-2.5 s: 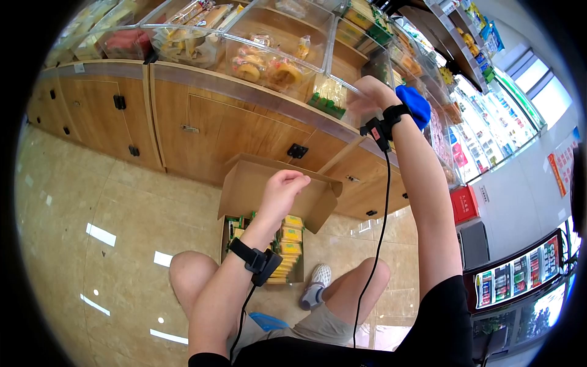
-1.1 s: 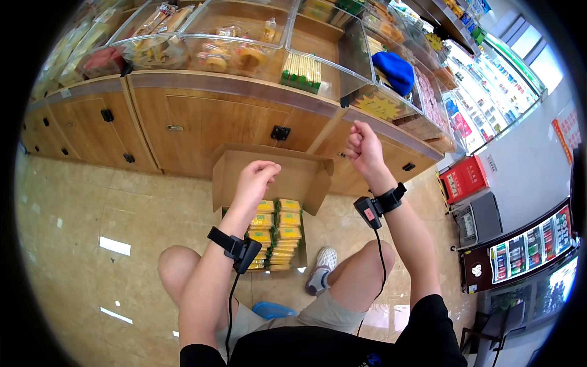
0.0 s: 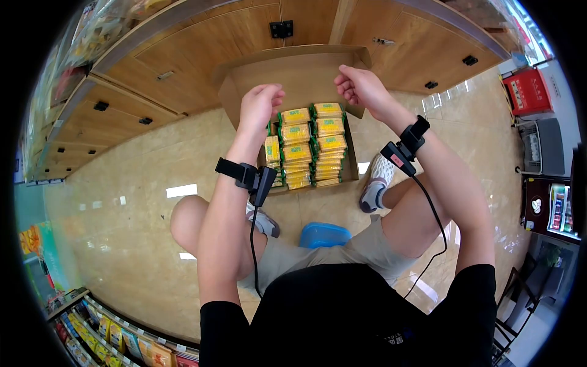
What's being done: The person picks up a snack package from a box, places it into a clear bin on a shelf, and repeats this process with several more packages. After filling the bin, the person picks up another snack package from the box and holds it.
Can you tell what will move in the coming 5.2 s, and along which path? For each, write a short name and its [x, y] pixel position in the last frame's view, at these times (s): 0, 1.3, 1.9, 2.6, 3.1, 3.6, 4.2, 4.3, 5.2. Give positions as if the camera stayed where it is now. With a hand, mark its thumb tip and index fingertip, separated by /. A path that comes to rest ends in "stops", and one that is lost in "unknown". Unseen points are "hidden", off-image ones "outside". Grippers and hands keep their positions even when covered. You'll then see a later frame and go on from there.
yellow and green cracker packet: [295, 133] [295, 133] [295, 133] [298, 133] [298, 132] [288, 125] [297, 102] [297, 96] [309, 78]
left hand: [278, 86]/[279, 88] [279, 136]/[277, 140] [285, 130]/[282, 138] [289, 134]/[286, 135] [291, 132]/[287, 133] [277, 121]/[274, 126] [282, 91]/[281, 89] [282, 85]/[281, 82] [262, 63]/[259, 60]
right hand: [343, 68]/[339, 83] [338, 80]/[340, 96] [337, 81]/[340, 96] [332, 81]/[335, 97] [326, 81]/[331, 96] [313, 82]/[321, 95] [303, 85]/[303, 90] [304, 81]/[302, 86] [313, 71]/[312, 71]

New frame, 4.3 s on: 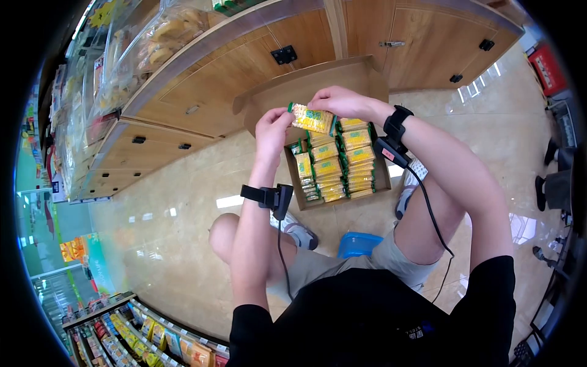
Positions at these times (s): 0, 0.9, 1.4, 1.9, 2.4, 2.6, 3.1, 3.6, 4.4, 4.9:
yellow and green cracker packet: [312, 119] [314, 102] [323, 76] [303, 42] outside outside outside outside outside outside
left hand: [291, 115]/[292, 110] [264, 100]/[264, 96] [243, 102]/[244, 96] [236, 109]/[237, 102] [233, 109]/[235, 102] [235, 109]/[237, 102] [236, 108]/[238, 101] [239, 107]/[241, 100] [243, 102]/[245, 96] [249, 100]/[252, 94]
right hand: [311, 107]/[313, 109] [315, 97]/[316, 95] [323, 69]/[321, 65] [294, 36]/[294, 31] outside unknown

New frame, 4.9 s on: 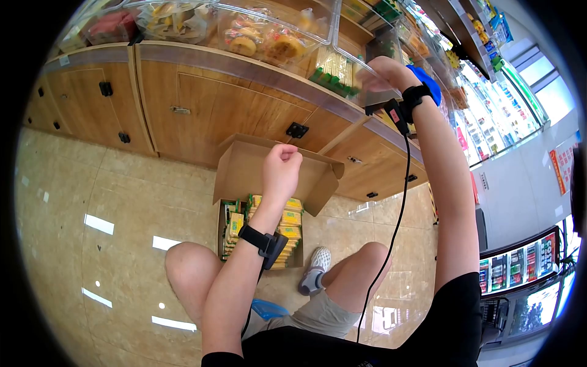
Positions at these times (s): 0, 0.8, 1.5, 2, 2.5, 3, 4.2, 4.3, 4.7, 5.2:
left hand: [298, 154]/[296, 150] [300, 154]/[299, 151] [300, 157]/[299, 155] [298, 160]/[299, 158] [303, 165]/[303, 161] [331, 175]/[330, 168] [333, 188]/[334, 183] stops
right hand: [364, 78]/[366, 79] [357, 76]/[355, 81] [360, 78]/[363, 86] [378, 60]/[376, 64] [417, 95]/[409, 92] [366, 142]/[356, 144] [345, 158]/[332, 164] [346, 159]/[333, 165] [348, 161]/[336, 166] [345, 165]/[333, 170]

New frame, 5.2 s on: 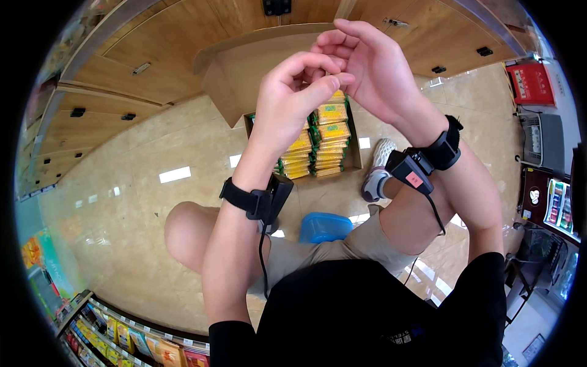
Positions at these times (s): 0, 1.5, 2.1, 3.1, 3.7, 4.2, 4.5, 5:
yellow and green cracker packet: [266, 138] [266, 138] [266, 138] [267, 138] [306, 112] [325, 109] [320, 98] [311, 89]
left hand: [337, 81]/[338, 72] [253, 137]/[251, 139] [261, 134]/[256, 140] [265, 137]/[266, 140] [298, 113]/[299, 115] [316, 98]/[320, 100] [295, 88]/[303, 91] [276, 78]/[288, 80]
right hand: [344, 26]/[324, 42] [364, 68]/[358, 78] [367, 73]/[365, 83] [362, 68]/[358, 77] [364, 68]/[363, 78] [354, 80]/[343, 79] [346, 87]/[336, 84] [344, 92]/[326, 76]

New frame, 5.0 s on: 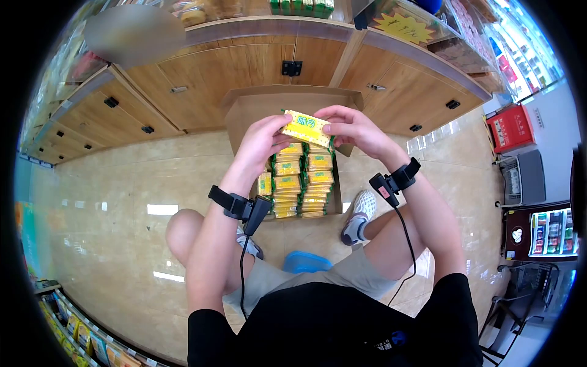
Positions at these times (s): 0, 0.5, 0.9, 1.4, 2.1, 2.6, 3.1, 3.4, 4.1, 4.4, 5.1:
yellow and green cracker packet: [307, 128] [312, 117] [330, 80] [342, 12] outside outside outside outside outside outside outside
left hand: [288, 116]/[294, 120] [275, 105]/[281, 109] [267, 99]/[278, 103] [260, 97]/[274, 103] [266, 99]/[278, 105] [269, 99]/[279, 105] [272, 98]/[282, 105] [275, 97]/[285, 104] [277, 99]/[287, 105] [281, 100]/[291, 107] [284, 102]/[294, 109]
right hand: [327, 129]/[318, 119] [336, 116]/[326, 107] [356, 76]/[348, 71] outside outside outside outside outside outside outside/[336, 6] [335, 9]/[351, 2]

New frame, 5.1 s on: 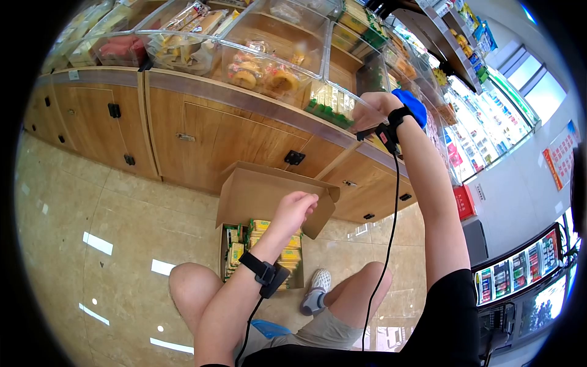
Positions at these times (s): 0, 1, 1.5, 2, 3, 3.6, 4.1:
left hand: [315, 196]/[317, 201] [310, 200]/[312, 204] [307, 203]/[308, 207] [303, 204]/[302, 209] [276, 214]/[274, 219] [255, 223]/[252, 227] [252, 232]/[249, 234]
right hand: [357, 126]/[368, 123] [377, 99]/[377, 97] [403, 128]/[398, 123] [368, 183]/[361, 182] [324, 214]/[323, 220] [318, 212]/[316, 218] [316, 213]/[315, 218]

